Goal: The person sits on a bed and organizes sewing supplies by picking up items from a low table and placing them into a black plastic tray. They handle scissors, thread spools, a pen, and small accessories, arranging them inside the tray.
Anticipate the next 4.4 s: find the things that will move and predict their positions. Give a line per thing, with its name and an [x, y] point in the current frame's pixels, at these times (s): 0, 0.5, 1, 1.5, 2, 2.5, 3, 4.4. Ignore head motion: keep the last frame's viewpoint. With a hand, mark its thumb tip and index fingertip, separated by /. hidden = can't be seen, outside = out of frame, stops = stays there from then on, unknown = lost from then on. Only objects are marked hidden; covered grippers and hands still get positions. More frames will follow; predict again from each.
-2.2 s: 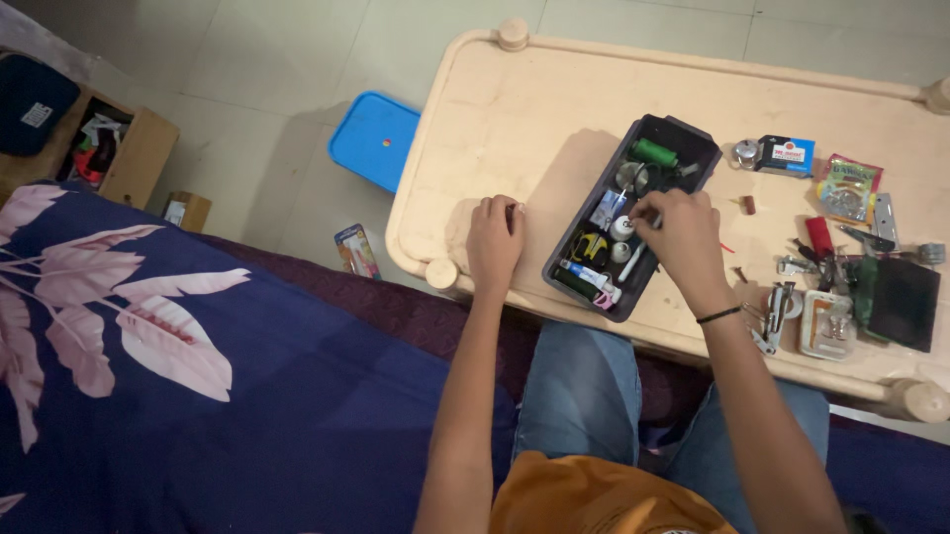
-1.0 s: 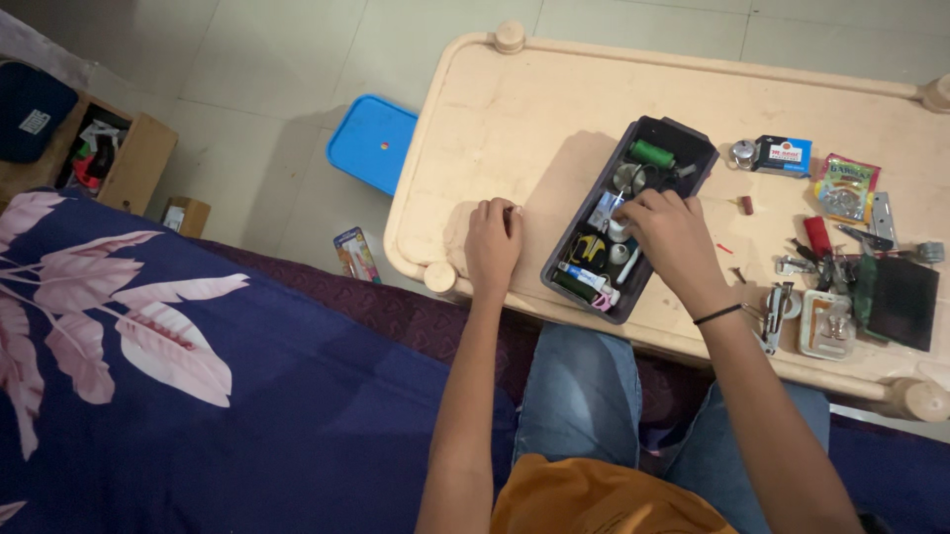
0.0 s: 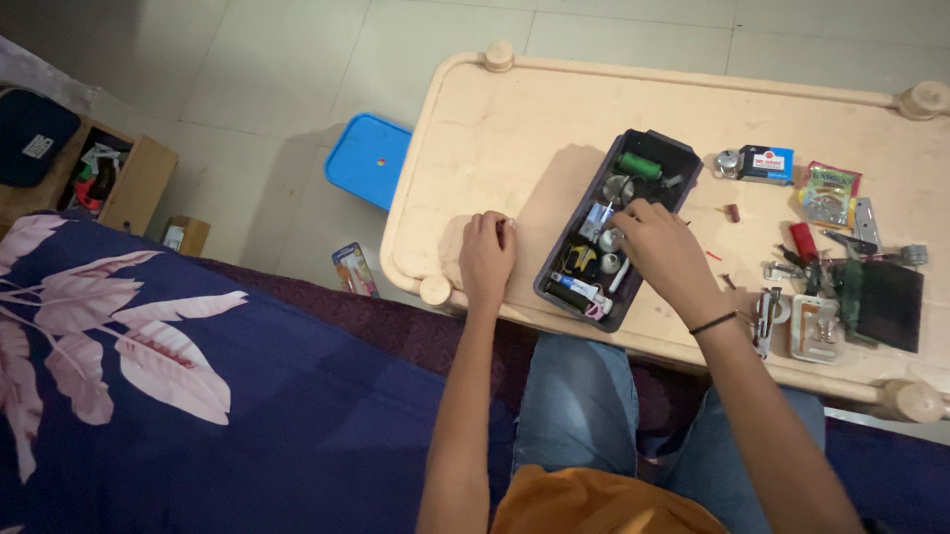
small reddish-brown cylinder: [732, 214] [732, 214] [732, 214] [732, 214] [730, 209] [655, 245] [604, 271] [600, 265]
right hand: [617, 239]/[614, 227] [722, 239]/[732, 225] [725, 261]/[732, 245] [721, 261]/[726, 249] [728, 218]/[736, 200] [658, 257]/[660, 242] [610, 272]/[614, 264] [612, 268]/[612, 260]

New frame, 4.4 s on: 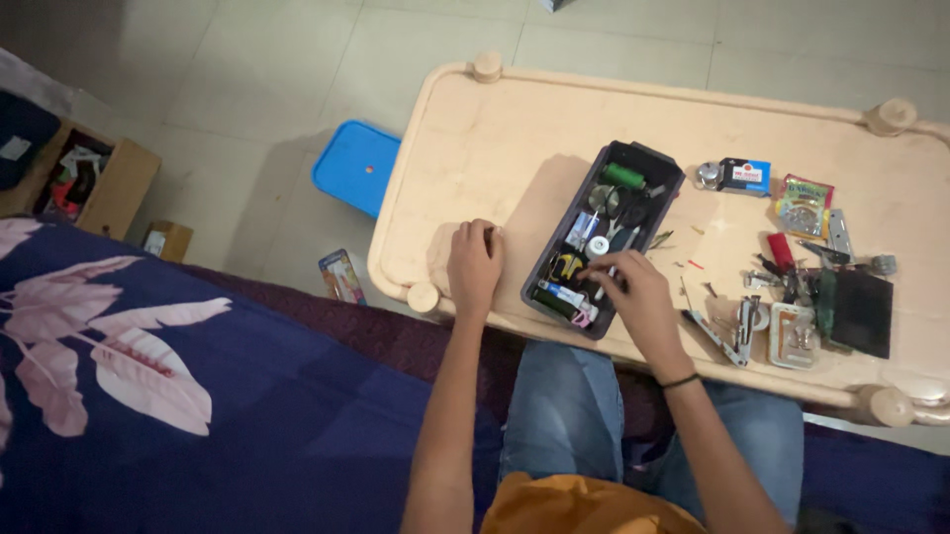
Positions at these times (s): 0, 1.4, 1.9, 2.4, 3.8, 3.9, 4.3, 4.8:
thin dark metal pin: [662, 236] [662, 236] [662, 236] [662, 236] [573, 289] hidden hidden hidden
right hand: [594, 278]/[594, 270] [595, 293]/[595, 293] [591, 294]/[588, 289] [648, 259]/[652, 249] [570, 302]/[578, 287] [571, 306]/[578, 293] [564, 304]/[566, 287] [658, 286]/[673, 278]

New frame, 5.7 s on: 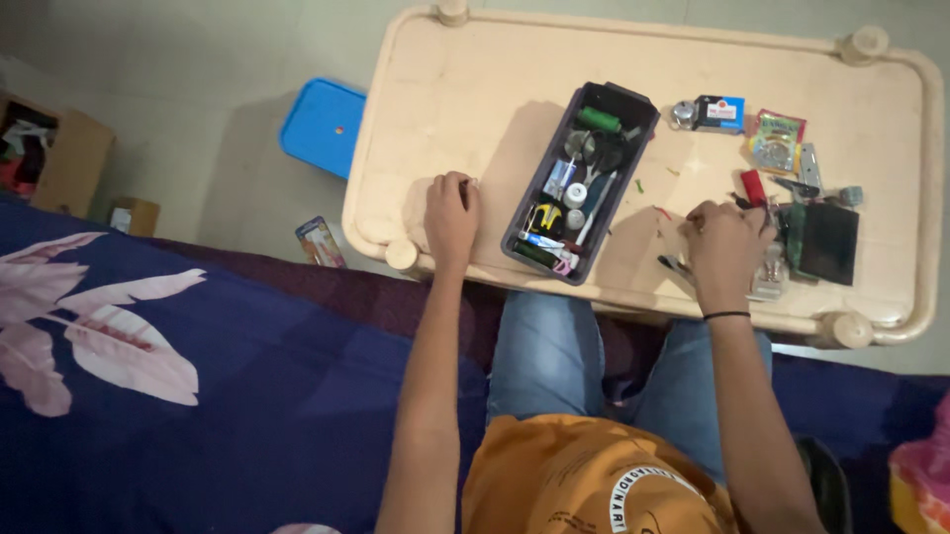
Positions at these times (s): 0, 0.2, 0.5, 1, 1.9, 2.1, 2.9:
small dark screw: [689, 223] [681, 221] [618, 213] [549, 232] hidden hidden hidden
right hand: [689, 225]/[694, 222] [679, 227]/[687, 223] [626, 218]/[623, 207] [558, 238]/[558, 227] [540, 243]/[542, 239] [547, 233]/[547, 228] [672, 144]/[677, 112]

